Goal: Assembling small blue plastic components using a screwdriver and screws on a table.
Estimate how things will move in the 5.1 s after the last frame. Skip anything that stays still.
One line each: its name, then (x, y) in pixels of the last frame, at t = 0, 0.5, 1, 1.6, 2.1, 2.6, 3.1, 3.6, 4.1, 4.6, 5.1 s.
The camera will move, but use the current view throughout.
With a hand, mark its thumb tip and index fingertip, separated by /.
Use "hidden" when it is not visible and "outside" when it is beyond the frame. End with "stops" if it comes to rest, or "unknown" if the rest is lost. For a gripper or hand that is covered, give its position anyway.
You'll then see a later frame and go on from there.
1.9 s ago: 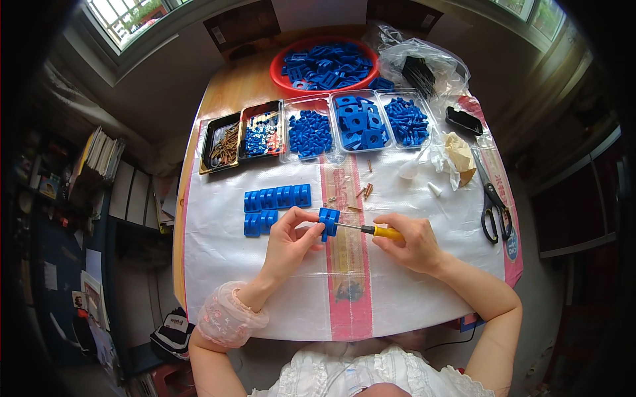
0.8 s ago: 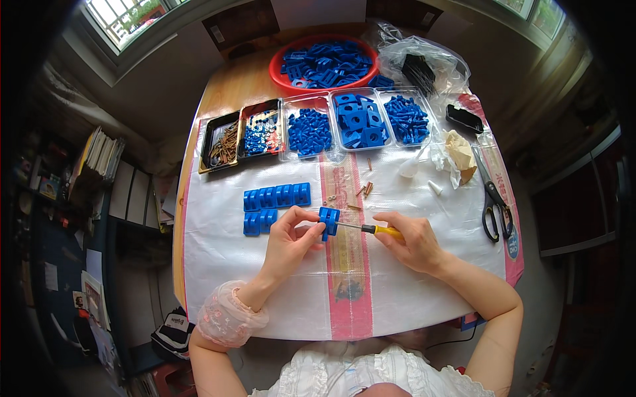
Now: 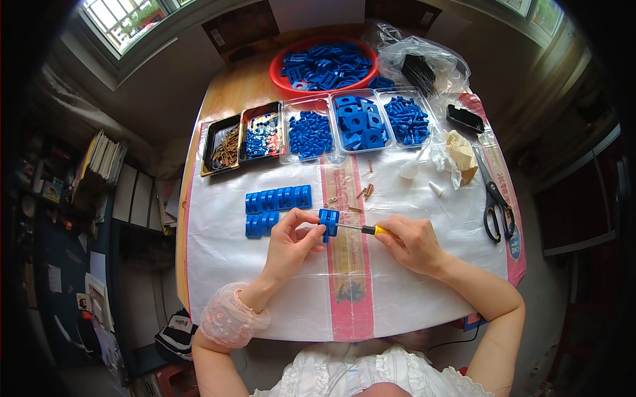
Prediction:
yellow-handled screwdriver: (378, 230) (379, 233) (376, 231) (377, 234) (376, 236) (377, 234) (377, 237) (378, 244) (374, 241) (375, 247) (377, 250)
blue plastic bracket with lever: (329, 222) (330, 222) (328, 222) (329, 222) (329, 225) (328, 231) (327, 233) (328, 236) (326, 233) (328, 235) (326, 239)
left hand: (323, 228)/(319, 222) (323, 228)/(319, 223) (322, 228)/(318, 222) (322, 228)/(320, 222) (323, 228)/(324, 208) (322, 229)/(329, 216) (325, 235)/(331, 220) (326, 241)/(331, 224) (326, 236)/(332, 221) (327, 240)/(333, 224) (328, 245)/(333, 229)
right hand: (378, 238)/(382, 230) (378, 240)/(387, 232) (377, 240)/(384, 231) (377, 242)/(384, 233) (376, 245)/(383, 237) (379, 242)/(385, 233) (378, 244)/(383, 235) (377, 253)/(383, 244) (373, 250)/(380, 239) (376, 255)/(376, 241) (373, 258)/(376, 246)

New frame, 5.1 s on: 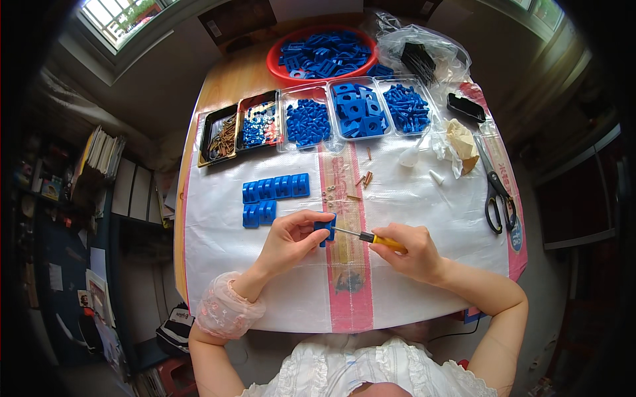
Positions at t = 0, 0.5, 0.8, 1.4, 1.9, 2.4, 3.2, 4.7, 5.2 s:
yellow-handled screwdriver: (377, 239) (376, 238) (377, 240) (377, 240) (383, 234) (388, 254) (384, 273) (395, 264) (397, 266)
blue plastic bracket with lever: (325, 228) (326, 226) (325, 228) (326, 230) (327, 219) (349, 229) (355, 244) (361, 249) (361, 252)
left hand: (327, 234)/(332, 217) (326, 236)/(334, 219) (326, 239)/(335, 221) (328, 241)/(337, 222) (325, 227)/(334, 208) (344, 238)/(350, 212) (343, 242)/(361, 228) (350, 246)/(371, 235) unknown
right hand: (372, 247)/(375, 235) (374, 242)/(375, 239) (374, 243)/(375, 244) (375, 239)/(377, 246) (383, 227)/(381, 233) (375, 254)/(363, 236) (368, 266)/(356, 242) (369, 262)/(365, 244) (370, 260)/(367, 248)

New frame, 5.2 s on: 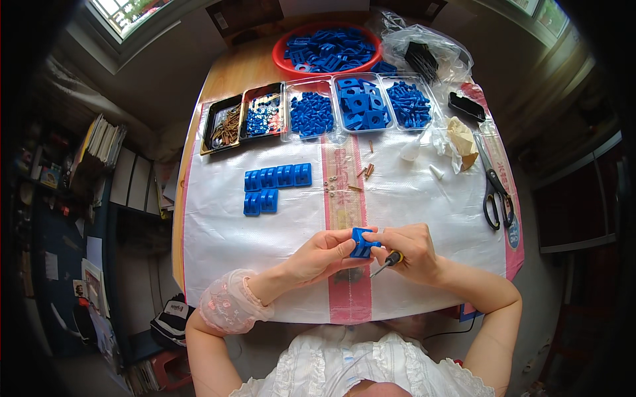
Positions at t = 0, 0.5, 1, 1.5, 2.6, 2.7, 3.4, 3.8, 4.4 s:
yellow-handled screwdriver: (396, 257) (395, 246) (393, 245) (400, 240) (388, 254) (387, 255) (387, 262) (388, 264) (396, 235)
blue plastic bracket with lever: (362, 242) (347, 224) (334, 224) (357, 234) (358, 238) (358, 237) (359, 242) (361, 244) (356, 230)
right hand: (370, 250)/(368, 238) (368, 251)/(366, 213) (368, 249)/(364, 212) (369, 243)/(367, 229) (363, 254)/(364, 241) (362, 255)/(364, 242) (363, 256)/(368, 249) (363, 257)/(367, 250) (369, 243)/(376, 206)

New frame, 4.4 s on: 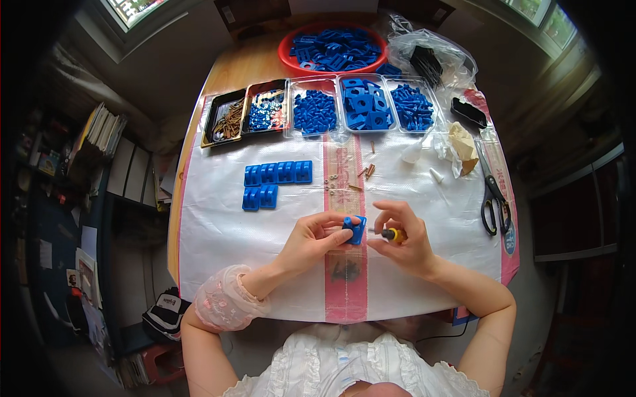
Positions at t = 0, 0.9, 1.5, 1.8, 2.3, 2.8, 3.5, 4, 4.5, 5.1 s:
yellow-handled screwdriver: (394, 235) (379, 221) (381, 222) (380, 227) (379, 228) (379, 224) (384, 216) stops
blue plastic bracket with lever: (354, 229) (333, 207) (333, 211) (332, 216) (332, 217) (332, 213) (276, 171) (232, 162) stops
left hand: (347, 233)/(356, 219) (324, 205)/(334, 193) (330, 213)/(339, 201) (332, 218)/(339, 206) (333, 219)/(339, 208) (333, 215)/(339, 205) (282, 177)/(286, 165) (232, 159)/(233, 151) (235, 165)/(233, 155) (233, 166)/(233, 155)
right hand: (366, 243)/(375, 206) (379, 225)/(374, 211) (386, 224)/(375, 214) (387, 229)/(376, 220) (379, 230)/(373, 219) (378, 226)/(374, 216) (380, 221)/(378, 207) stops

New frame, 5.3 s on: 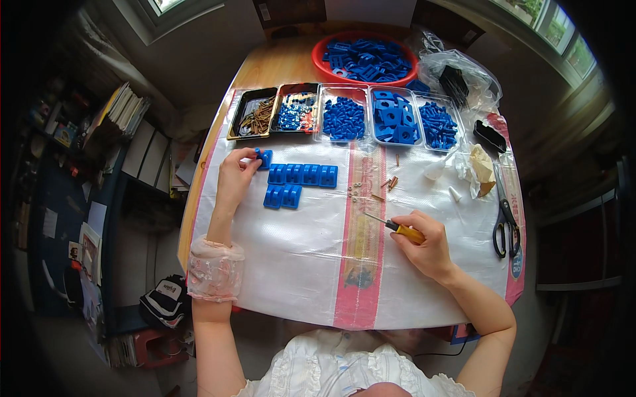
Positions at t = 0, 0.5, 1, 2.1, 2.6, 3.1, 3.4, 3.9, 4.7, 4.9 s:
left hand: (259, 162)/(259, 152) (265, 167)/(264, 154) (264, 164)/(264, 154) (262, 162)/(264, 156) (262, 162)/(264, 156) (263, 162)/(264, 156) (259, 163)/(253, 145) (257, 146)/(258, 128) (268, 150)/(274, 139) (266, 150)/(271, 140)
right hand: (396, 235)/(395, 222) (395, 236)/(394, 222) (395, 236)/(394, 222) (394, 237)/(393, 223) (394, 236)/(393, 222) (396, 235)/(394, 221) (396, 236)/(395, 223) (401, 235)/(405, 226) (451, 136)/(452, 116) (433, 135)/(434, 115)

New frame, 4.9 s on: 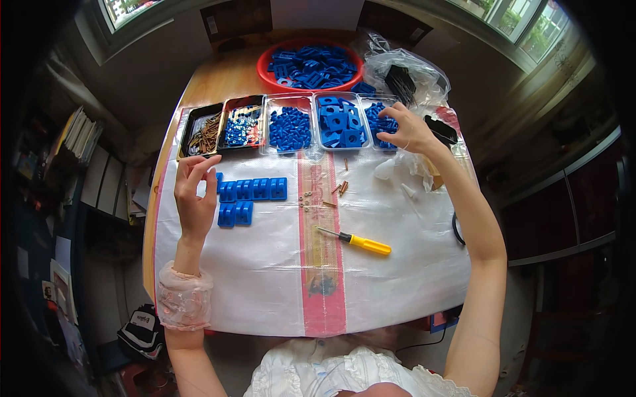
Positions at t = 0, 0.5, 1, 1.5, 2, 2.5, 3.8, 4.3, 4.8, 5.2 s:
bunch of small blue plastic pins: hidden hidden (396, 118) (433, 192) (348, 202) stops
bunch of small blue plastic pins: hidden hidden hidden hidden hidden hidden (400, 117) (454, 135) (358, 207) (358, 211)
left hand: (214, 169)/(219, 158) (216, 170)/(222, 162) (217, 170)/(223, 163) (219, 170)/(224, 163) (216, 171)/(222, 164) (216, 172)/(222, 166) (218, 173)/(226, 168) stops
right hand: (381, 135)/(382, 115) (382, 128)/(380, 113) (387, 114)/(382, 114) (437, 190)/(431, 186) (360, 209)/(349, 191) (389, 217)/(383, 201) (400, 120)/(398, 114) (451, 138)/(449, 133) (362, 212)/(360, 202) (365, 217)/(365, 207)

